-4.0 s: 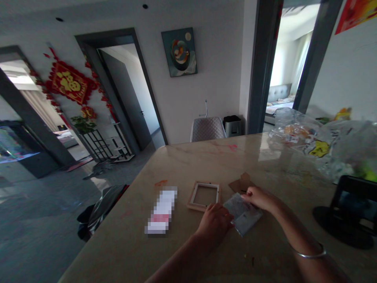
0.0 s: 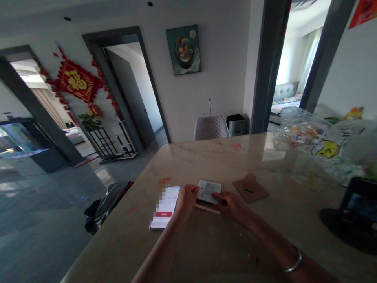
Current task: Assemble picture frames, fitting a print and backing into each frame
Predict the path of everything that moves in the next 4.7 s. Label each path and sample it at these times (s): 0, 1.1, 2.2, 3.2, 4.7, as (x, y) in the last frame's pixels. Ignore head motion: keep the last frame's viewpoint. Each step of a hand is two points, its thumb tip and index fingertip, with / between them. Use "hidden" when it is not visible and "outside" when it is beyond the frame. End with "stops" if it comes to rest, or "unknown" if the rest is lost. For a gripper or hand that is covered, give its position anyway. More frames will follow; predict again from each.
left hand: (198, 188)/(200, 189) (200, 193)/(202, 190) (202, 191)/(204, 187) (202, 192)/(203, 189) (221, 202)/(207, 186)
right hand: (214, 205)/(211, 195) (217, 203)/(213, 194) (219, 195)/(221, 183) (225, 185)/(221, 185) (220, 194)/(216, 195)

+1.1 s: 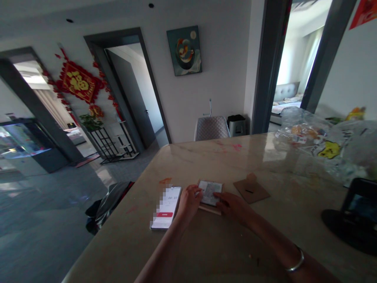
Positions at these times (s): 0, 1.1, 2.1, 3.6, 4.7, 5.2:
left hand: (200, 193)/(202, 190) (203, 191)/(204, 187) (203, 193)/(204, 189) (221, 202)/(208, 187) (219, 204)/(213, 187) (213, 203)/(209, 188)
right hand: (217, 203)/(213, 194) (220, 195)/(221, 183) (225, 186)/(222, 185) (220, 194)/(216, 195) (218, 193)/(220, 186) (220, 194)/(214, 186)

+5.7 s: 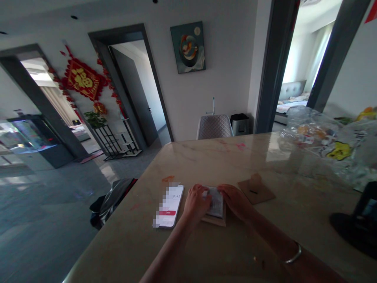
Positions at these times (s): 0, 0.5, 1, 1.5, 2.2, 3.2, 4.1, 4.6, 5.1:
small wooden picture frame: (214, 207) (215, 211) (221, 221) (220, 209) (220, 205) (219, 202) (221, 198) stops
small photo print: (214, 203) (216, 207) (222, 215) (220, 206) (220, 200) (218, 201) (221, 198) stops
left hand: (210, 196)/(209, 190) (213, 198)/(213, 189) (209, 196)/(207, 203) (206, 189)/(206, 188) (202, 182)/(207, 184) (200, 180)/(201, 178) (215, 188)/(212, 184) (215, 190)/(212, 185) (213, 190)/(210, 186)

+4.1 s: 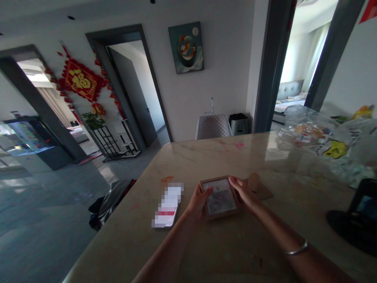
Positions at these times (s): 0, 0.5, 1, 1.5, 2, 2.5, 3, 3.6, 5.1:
small photo print: (220, 197) (220, 198) (219, 198) (219, 199) (210, 207) hidden hidden hidden hidden
brown backing board with stand: (256, 189) (256, 189) (250, 189) (235, 178) (220, 193) (218, 195) (217, 197) (220, 198) (218, 191)
left hand: (214, 188)/(211, 183) (213, 189)/(211, 184) (212, 190)/(208, 186) (210, 191)/(208, 187) (207, 188)/(211, 186) (207, 187)/(210, 186) (208, 185)/(209, 184) (209, 185)/(209, 180) (213, 198)/(209, 183)
right hand: (229, 179)/(226, 178) (231, 182)/(228, 179) (250, 182)/(262, 173) (243, 174)/(244, 174) (229, 187)/(229, 188) unknown

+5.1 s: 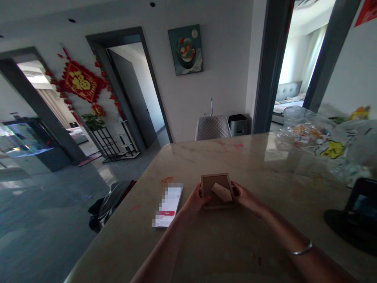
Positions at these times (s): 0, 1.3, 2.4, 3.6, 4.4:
left hand: (212, 198)/(208, 184) (210, 194)/(211, 186) (212, 192)/(214, 186) (205, 191)/(209, 187) (203, 186)/(194, 167)
right hand: (225, 197)/(224, 181) (230, 191)/(226, 191) (234, 189)/(228, 185) (232, 189)/(230, 193) (234, 183)/(233, 163)

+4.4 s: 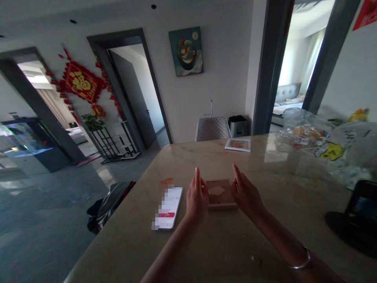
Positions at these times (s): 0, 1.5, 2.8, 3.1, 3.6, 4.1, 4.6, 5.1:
small wooden picture frame: (221, 194) (221, 194) (220, 194) (219, 194) (226, 184) (220, 187) (217, 189) (224, 191)
left hand: (204, 187)/(195, 168) (203, 192)/(197, 172) (207, 191)/(206, 197) (206, 194)/(206, 200) (208, 196)/(211, 190) (209, 190)/(207, 184) stops
right hand: (235, 184)/(234, 165) (239, 186)/(237, 167) (222, 194)/(219, 192) (223, 194)/(220, 193) (238, 181)/(232, 185) (223, 198)/(219, 194) (235, 192)/(230, 189) (236, 187)/(236, 180)

